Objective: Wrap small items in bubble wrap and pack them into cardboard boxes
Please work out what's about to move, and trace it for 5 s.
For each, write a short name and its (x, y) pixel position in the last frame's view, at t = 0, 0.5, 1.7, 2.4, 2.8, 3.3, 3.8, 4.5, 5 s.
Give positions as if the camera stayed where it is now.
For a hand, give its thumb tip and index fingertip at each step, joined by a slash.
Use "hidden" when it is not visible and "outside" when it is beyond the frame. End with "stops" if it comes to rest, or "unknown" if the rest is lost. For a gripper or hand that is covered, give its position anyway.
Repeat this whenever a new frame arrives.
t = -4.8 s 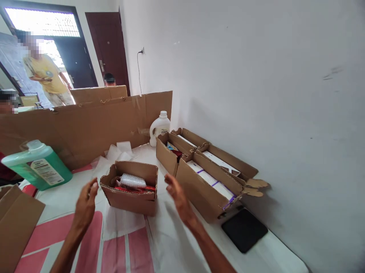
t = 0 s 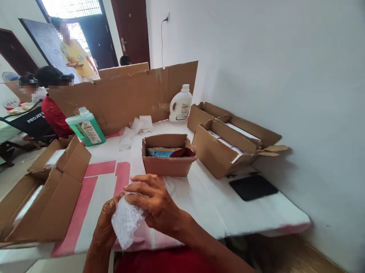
bubble wrap sheet: (127, 220) (142, 205) (164, 217) (156, 218) (158, 217) (157, 228) (150, 225) (148, 220) (146, 221)
left hand: (116, 199)/(123, 204) (118, 220)/(119, 215) (151, 216)/(151, 200) (150, 204)/(144, 189) (142, 235)/(139, 208) (128, 238)/(135, 222) (121, 244)/(127, 237) (124, 234)/(121, 226) (128, 231)/(124, 219)
right hand: (135, 200)/(122, 198) (148, 184)/(167, 192) (194, 224)/(198, 241) (159, 205)/(162, 186) (182, 244)/(177, 204) (189, 237)/(182, 222) (186, 233)/(182, 234) (176, 213)/(181, 223) (174, 210)/(180, 221)

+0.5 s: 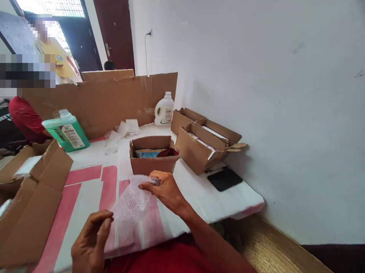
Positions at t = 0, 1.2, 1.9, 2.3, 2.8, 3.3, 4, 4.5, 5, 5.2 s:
bubble wrap sheet: (132, 205) (154, 215) (146, 218) (148, 217) (147, 227) (140, 225) (138, 221) (137, 222) stops
left hand: (109, 221)/(109, 217) (142, 215)/(141, 198) (140, 205)/(133, 190) (132, 237)/(129, 210) (118, 242)/(125, 224) (111, 249)/(117, 241) (114, 239)/(110, 232) (118, 235)/(114, 223) (143, 243)/(148, 223) (145, 242)/(148, 221)
right hand: (138, 181)/(156, 188) (181, 216)/(185, 231) (148, 205)/(151, 186) (172, 237)/(165, 200) (177, 230)/(170, 217) (174, 226)/(170, 228) (165, 209)/(169, 218) (163, 207)/(168, 217) (140, 235)/(142, 213) (140, 244)/(144, 208)

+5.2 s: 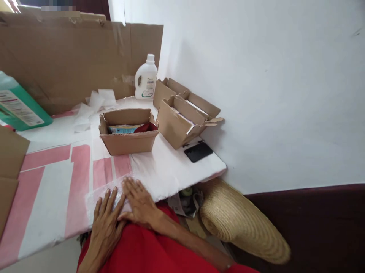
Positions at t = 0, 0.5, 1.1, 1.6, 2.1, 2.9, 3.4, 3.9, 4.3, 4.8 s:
bubble wrap sheet: (111, 199) (114, 198) (125, 189) (123, 190) (126, 181) (124, 178) (126, 185) (129, 187) (132, 181) (127, 184)
left hand: (122, 214)/(125, 196) (125, 212)/(125, 193) (126, 217)/(125, 186) (113, 191)/(121, 186) (114, 188)/(121, 186) (118, 186)/(116, 180) (127, 195)/(129, 186) (122, 186)/(125, 180) (136, 195)/(136, 178) (133, 196)/(133, 176)
right hand: (116, 218)/(120, 186) (129, 203)/(126, 200) (135, 190)/(130, 188) (130, 213)/(125, 209) (133, 199)/(129, 202) (136, 183)/(135, 187) (136, 190)/(130, 185) (139, 187)/(135, 183) (135, 178)/(136, 174) (129, 196)/(128, 174)

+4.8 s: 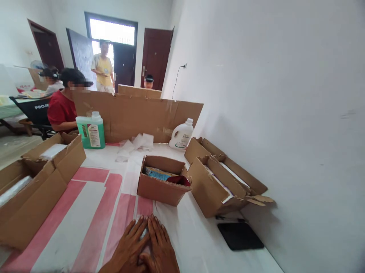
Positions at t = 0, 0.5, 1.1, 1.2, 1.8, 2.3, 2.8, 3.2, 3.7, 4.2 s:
cardboard box with blue and red snack packets: (163, 181) (163, 181) (163, 181) (163, 181) (164, 175) (158, 182) (103, 165) (88, 157) (85, 155) (85, 155)
bubble wrap sheet: (145, 232) (147, 224) (157, 168) (156, 171) (85, 150) stops
cardboard box with white and purple tissue packs: (214, 187) (214, 187) (214, 187) (214, 187) (214, 187) (214, 187) (214, 187) (214, 187) (214, 187) (209, 177)
left hand: (146, 253)/(153, 225) (139, 223)/(148, 225) (156, 164)/(156, 168) (155, 168)/(153, 173) (141, 174)/(143, 173) (137, 208)/(130, 191) (108, 192)/(85, 183) (101, 182)/(79, 180) (102, 181)/(79, 179) unknown
right hand: (141, 249)/(150, 220) (153, 225)/(153, 230) (166, 167)/(165, 169) (165, 172)/(164, 174) (197, 191)/(190, 181) (177, 195)/(179, 182) (135, 152)/(123, 153) (112, 140)/(100, 147) (108, 146)/(104, 150) (193, 165)/(198, 157)

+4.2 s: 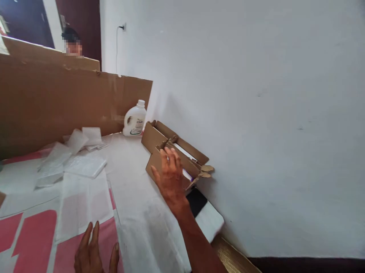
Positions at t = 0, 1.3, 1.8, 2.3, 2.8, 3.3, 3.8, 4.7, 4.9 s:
cardboard box with white and purple tissue packs: (170, 170) hidden (107, 213) (107, 213) (103, 207) (107, 204) stops
bubble wrap sheet: (86, 165) (87, 165) (2, 206) hidden (112, 272) (121, 261) outside outside outside

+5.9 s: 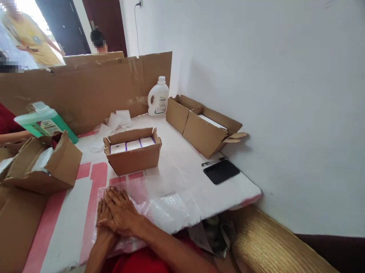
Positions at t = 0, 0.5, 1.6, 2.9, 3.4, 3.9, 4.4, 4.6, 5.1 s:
bubble wrap sheet: (140, 212) (139, 209) (141, 229) (138, 210) (141, 205) (138, 206) (142, 204) (150, 198) (163, 190)
left hand: (122, 206)/(117, 190) (115, 213)/(102, 197) (88, 262)/(101, 244) (118, 233)/(116, 218) unknown
right hand: (98, 223)/(105, 193) (160, 191)/(167, 173) (190, 221)/(181, 214) (182, 198)/(184, 204) (130, 234)/(127, 216) (170, 216)/(178, 189) (174, 205)/(174, 212) (179, 190)/(179, 197) (175, 201)/(171, 199)

